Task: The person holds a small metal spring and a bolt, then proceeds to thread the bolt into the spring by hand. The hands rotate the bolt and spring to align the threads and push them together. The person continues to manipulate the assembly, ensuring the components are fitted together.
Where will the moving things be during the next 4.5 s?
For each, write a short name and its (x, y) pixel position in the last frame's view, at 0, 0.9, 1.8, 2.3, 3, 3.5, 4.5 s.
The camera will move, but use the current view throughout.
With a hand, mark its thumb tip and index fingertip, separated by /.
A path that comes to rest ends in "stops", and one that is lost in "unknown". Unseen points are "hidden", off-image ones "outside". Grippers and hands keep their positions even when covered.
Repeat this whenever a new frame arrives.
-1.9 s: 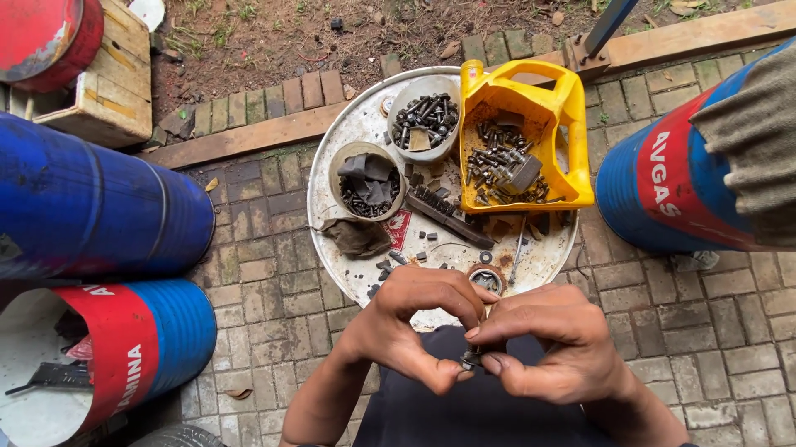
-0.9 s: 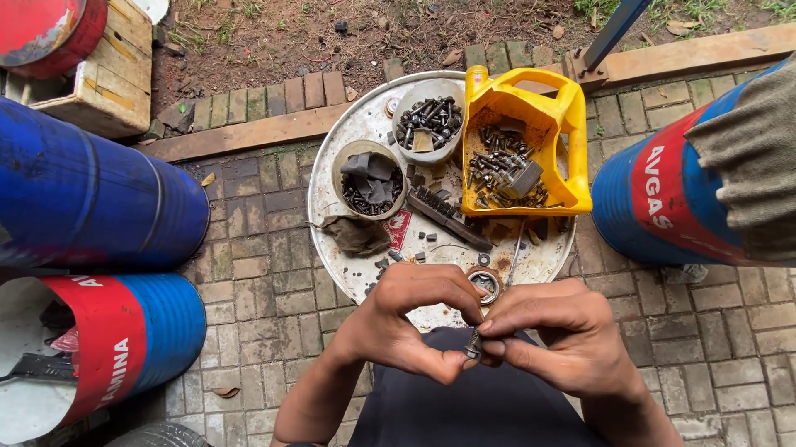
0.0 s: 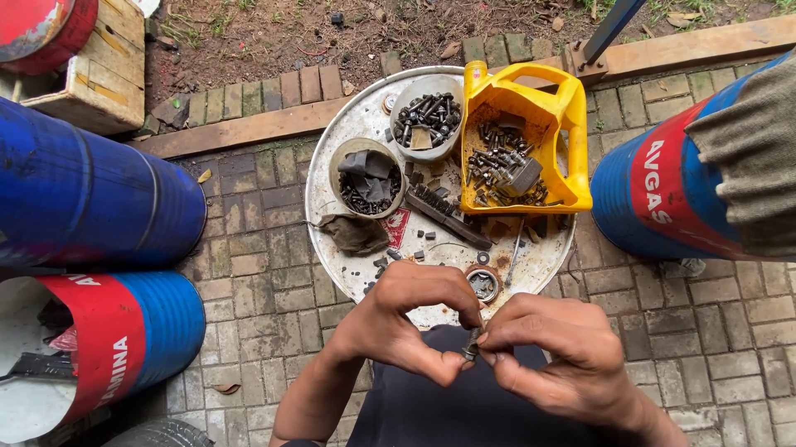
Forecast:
right hand: (482, 347)/(482, 344) (488, 356)/(489, 359) (489, 353)/(490, 354) (479, 351)/(477, 352) (475, 357)/(477, 352) (482, 356)/(482, 358) (476, 348)/(474, 350)

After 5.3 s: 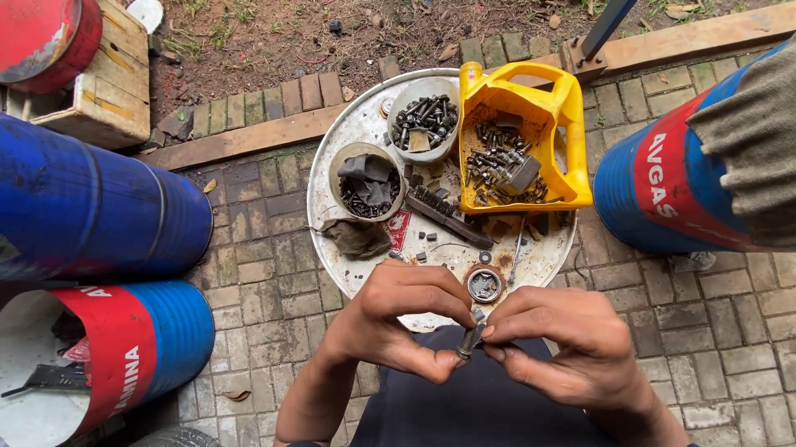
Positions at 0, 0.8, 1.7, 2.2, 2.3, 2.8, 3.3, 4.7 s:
small gray piece of sandpaper: (478, 337) (482, 342) (477, 326) (478, 332) (480, 331) (486, 287) hidden (476, 332)
left hand: (468, 352)/(470, 324) (475, 368)/(474, 328) (472, 351)/(462, 312) (470, 362)/(466, 322) (474, 359)/(469, 316) (474, 365)/(471, 328) (471, 366)/(472, 322) (467, 361)/(468, 319)
right hand: (486, 343)/(485, 336) (492, 352)/(492, 351) (487, 344)/(491, 337) (484, 348)/(487, 338) (486, 348)/(490, 339) (491, 359)/(480, 354) (478, 363)/(474, 350) (485, 344)/(481, 338)

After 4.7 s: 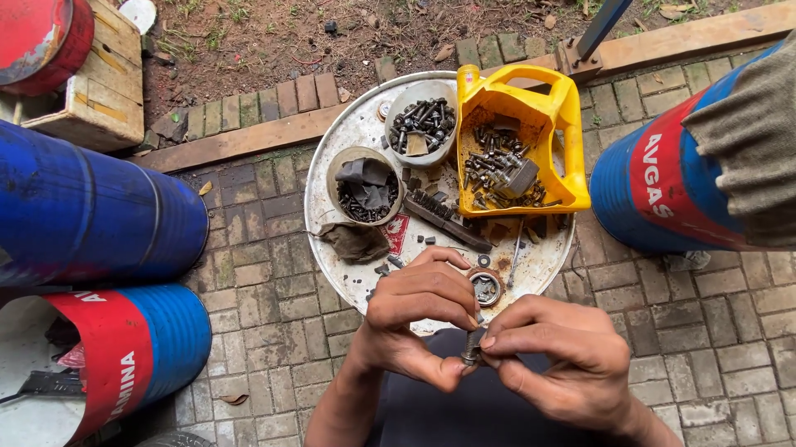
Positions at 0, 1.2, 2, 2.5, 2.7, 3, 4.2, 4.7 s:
small metal bolt: (473, 346) (479, 325) (476, 322) (472, 313) (473, 318) (473, 316) (469, 310) (468, 307)
small gray piece of sandpaper: (480, 341) (487, 334) (484, 334) (480, 328) hidden hidden (483, 319) (485, 314)
left hand: (472, 374)/(472, 329) (485, 336)/(473, 307) (481, 333)/(471, 303) (479, 320)/(459, 287) (479, 317)/(456, 285) (475, 307)/(458, 284) (475, 314)/(459, 294) (476, 314)/(459, 293)
right hand: (489, 354)/(485, 348) (487, 328)/(519, 307) (486, 331)/(519, 305) (479, 329)/(479, 319) (482, 323)/(483, 321) (485, 321)/(482, 320) (480, 313)/(493, 308) (484, 309)/(501, 307)

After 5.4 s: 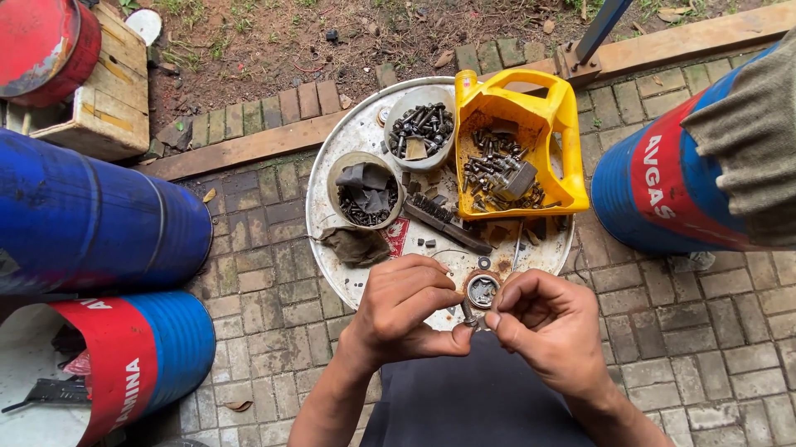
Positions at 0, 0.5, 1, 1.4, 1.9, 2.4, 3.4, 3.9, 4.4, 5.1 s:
small metal bolt: (468, 313) (465, 321) (466, 334) (467, 335) (463, 337) (463, 339) (474, 352) (476, 358) (471, 357) (474, 344)
small gray piece of sandpaper: (485, 322) (480, 321) (477, 329) (476, 328) (473, 327) (473, 328) (485, 342) (487, 351) (485, 351) (485, 344)
left hand: (476, 319)/(456, 298) (476, 342)/(455, 305) (470, 352)/(461, 318) (468, 355)/(459, 321) (464, 358)/(456, 323) (462, 365)/(452, 324) (474, 373)/(466, 333) (480, 377)/(467, 341) (475, 376)/(467, 337) (480, 362)/(470, 327)
right hand: (485, 316)/(504, 314) (487, 306)/(501, 308) (480, 342)/(479, 331) (476, 346)/(477, 340) (481, 349)/(478, 339) (481, 351)/(476, 339) (486, 361)/(484, 353) (490, 368)/(486, 364) (500, 363)/(484, 357) (487, 347)/(483, 344)

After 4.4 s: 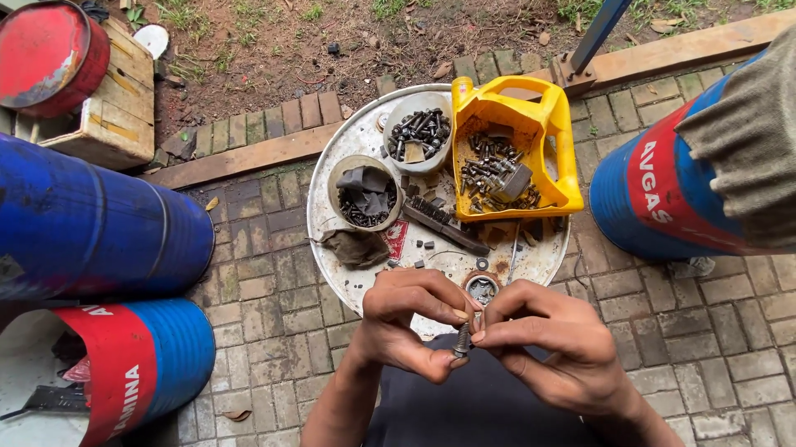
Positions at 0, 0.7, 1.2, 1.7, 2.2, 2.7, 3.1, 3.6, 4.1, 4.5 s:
right hand: (490, 346)/(475, 340) (477, 331)/(474, 329) (488, 330)/(495, 327) (477, 335)/(483, 331) (475, 334)/(475, 331) (479, 335)/(477, 336) (476, 337)/(477, 338) (470, 342)/(469, 331) (475, 334)/(477, 332) (474, 335)/(473, 333)

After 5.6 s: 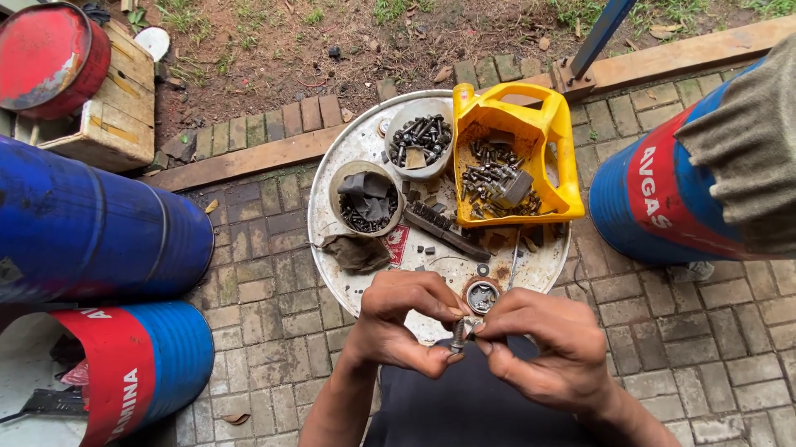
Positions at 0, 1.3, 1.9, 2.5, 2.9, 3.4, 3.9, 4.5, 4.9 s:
small metal bolt: (459, 337) (456, 329) (441, 327) (463, 335) (463, 336) (465, 333) (463, 332) (467, 330) (469, 334)
left hand: (465, 351)/(452, 322) (461, 348)/(454, 311) (450, 350)/(438, 312) (467, 354)/(461, 321) stops
right hand: (480, 338)/(481, 333) (465, 332)/(466, 325) (471, 334)/(467, 328) (473, 344)/(476, 338) (479, 342)/(481, 340) (478, 337)/(478, 336) (473, 341)/(471, 324) (481, 335)/(474, 328) (478, 335)/(472, 330)

